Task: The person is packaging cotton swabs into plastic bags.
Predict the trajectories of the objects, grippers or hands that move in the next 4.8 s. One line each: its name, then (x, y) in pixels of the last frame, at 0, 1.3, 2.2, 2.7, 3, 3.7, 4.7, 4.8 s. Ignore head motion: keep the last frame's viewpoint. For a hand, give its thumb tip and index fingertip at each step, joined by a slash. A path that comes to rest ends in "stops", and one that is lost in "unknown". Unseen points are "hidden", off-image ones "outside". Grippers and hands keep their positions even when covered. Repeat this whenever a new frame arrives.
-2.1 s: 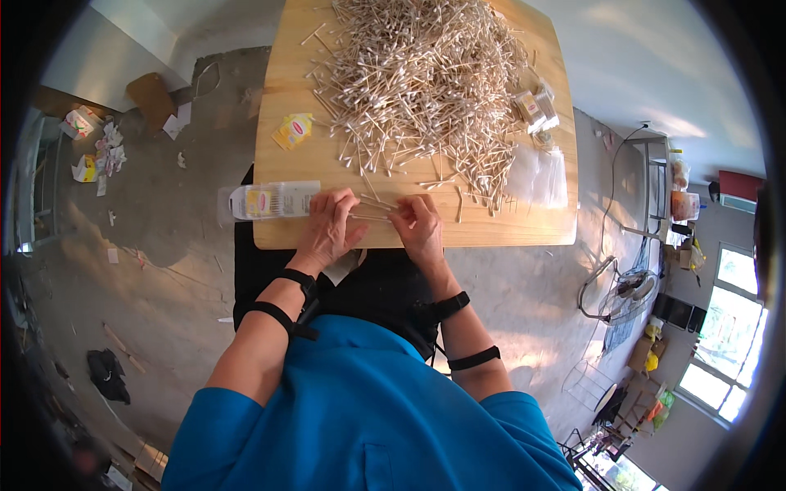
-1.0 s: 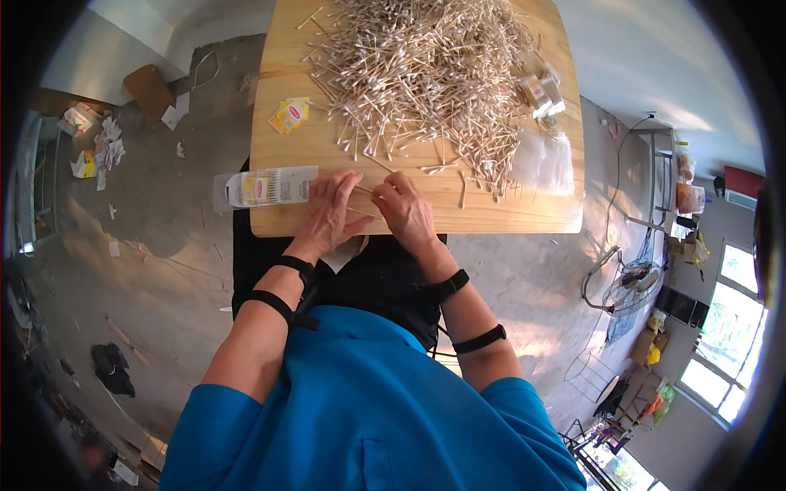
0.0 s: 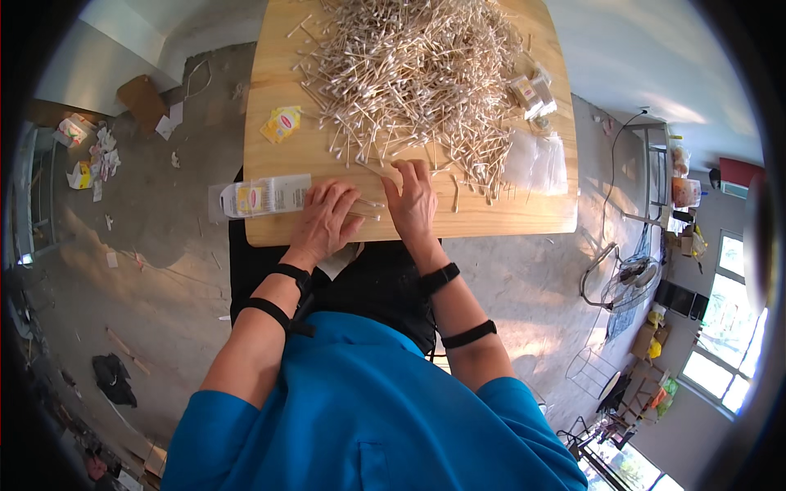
right hand: (387, 180)/(394, 170) (366, 170)/(375, 172) (383, 190)/(388, 182) (377, 197)/(378, 194) (358, 168)/(364, 169) (317, 187)/(315, 186) (370, 189)/(374, 184) (371, 192)/(376, 188)

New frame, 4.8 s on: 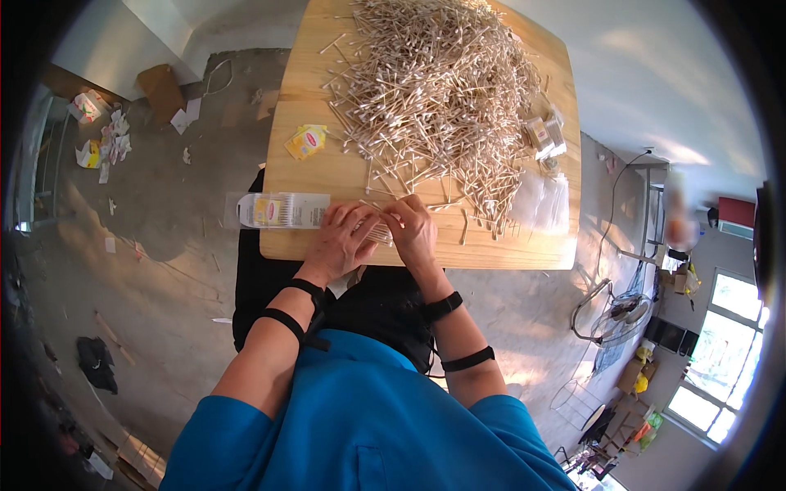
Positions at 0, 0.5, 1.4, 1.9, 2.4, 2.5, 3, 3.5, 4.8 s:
right hand: (384, 216)/(388, 213) (387, 218)/(392, 218) (400, 207)/(404, 204) (399, 217)/(400, 212) (401, 212)/(406, 211) (405, 214)/(409, 214) (422, 218)/(426, 211) (382, 181)/(379, 171) (395, 218)/(406, 215)

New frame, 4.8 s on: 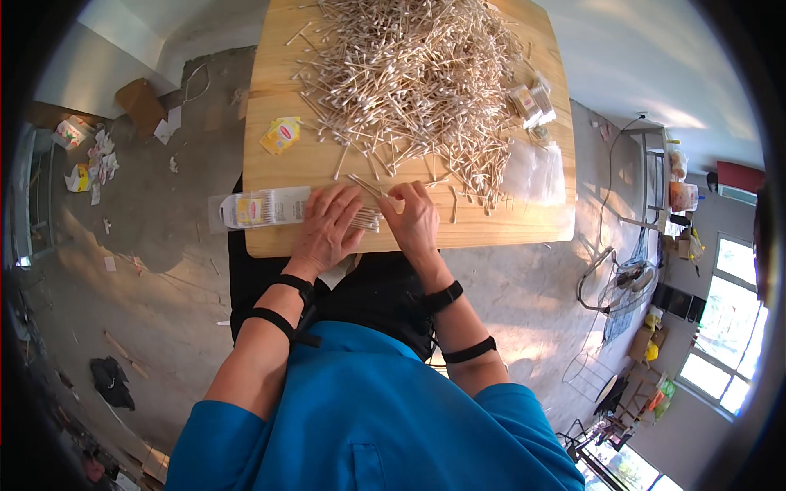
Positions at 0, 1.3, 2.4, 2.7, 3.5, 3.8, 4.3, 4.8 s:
bunch of wooden cotton swabs: (362, 218) (363, 219) (361, 211) (360, 210) (346, 207) stops
left hand: (358, 231)/(358, 203) (360, 231)/(358, 201) (357, 226)/(349, 175) (344, 207)/(336, 171) (325, 225)/(323, 190) (319, 231)/(316, 189) (342, 210)/(331, 171) (342, 194)/(338, 164)
right hand: (382, 202)/(393, 198) (393, 193)/(408, 176) (392, 218)/(400, 199) (384, 212)/(389, 193) (351, 212)/(355, 206) (348, 236)/(355, 233) (385, 214)/(392, 193) (370, 202)/(370, 184)

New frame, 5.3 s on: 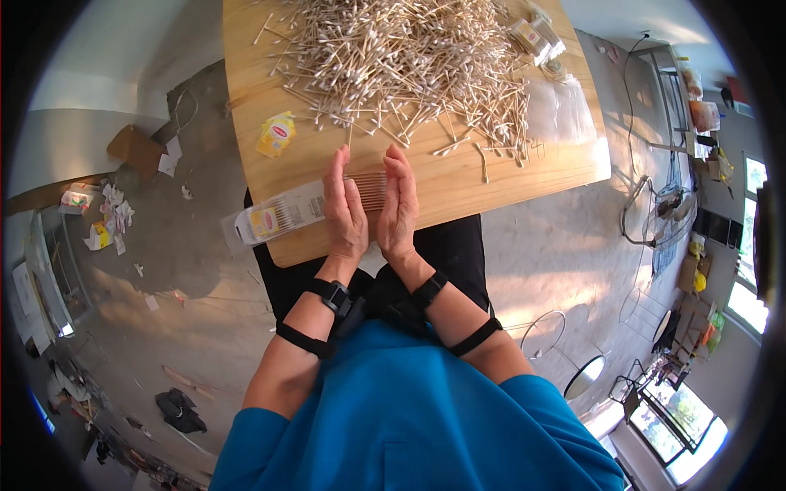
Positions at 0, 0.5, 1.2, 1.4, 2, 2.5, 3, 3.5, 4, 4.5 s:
bunch of wooden cotton swabs: (367, 191) (326, 199) (320, 201) (308, 204) (312, 203) hidden hidden hidden (309, 203) (307, 205)
left hand: (351, 179)/(339, 149) (311, 188)/(299, 161) (297, 197)/(285, 164) (266, 225)/(250, 195) (304, 235)/(257, 197) (322, 242)/(278, 193) (323, 244)/(280, 196) (323, 243)/(279, 197) (322, 241)/(274, 199) (319, 239)/(270, 199)
right hand: (389, 178)/(385, 160) (351, 182)/(341, 168) (352, 210)/(340, 178) (336, 216)/(325, 178) (339, 208)/(327, 176) unknown

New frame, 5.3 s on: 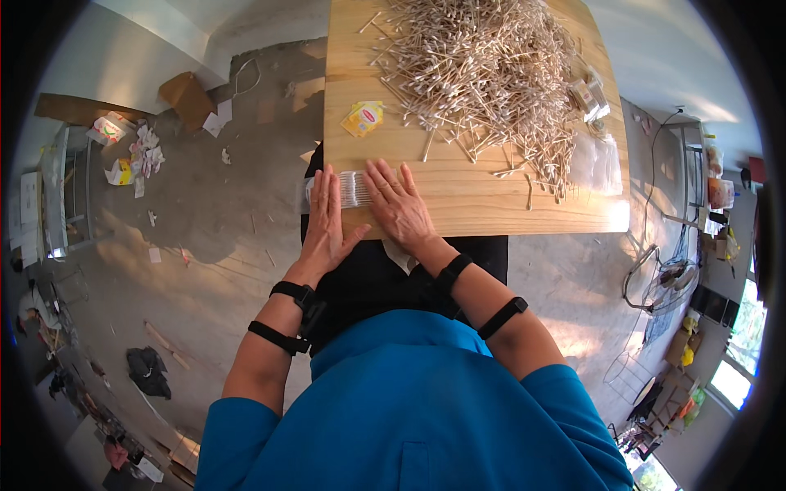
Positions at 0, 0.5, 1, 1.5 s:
left hand: (370, 228)/(335, 174) (373, 232)/(337, 175) (374, 233)/(337, 175) (283, 180)/(278, 173)
right hand: (376, 206)/(367, 173) (369, 208)/(360, 173) (401, 198)/(405, 167) (402, 172)/(402, 149)

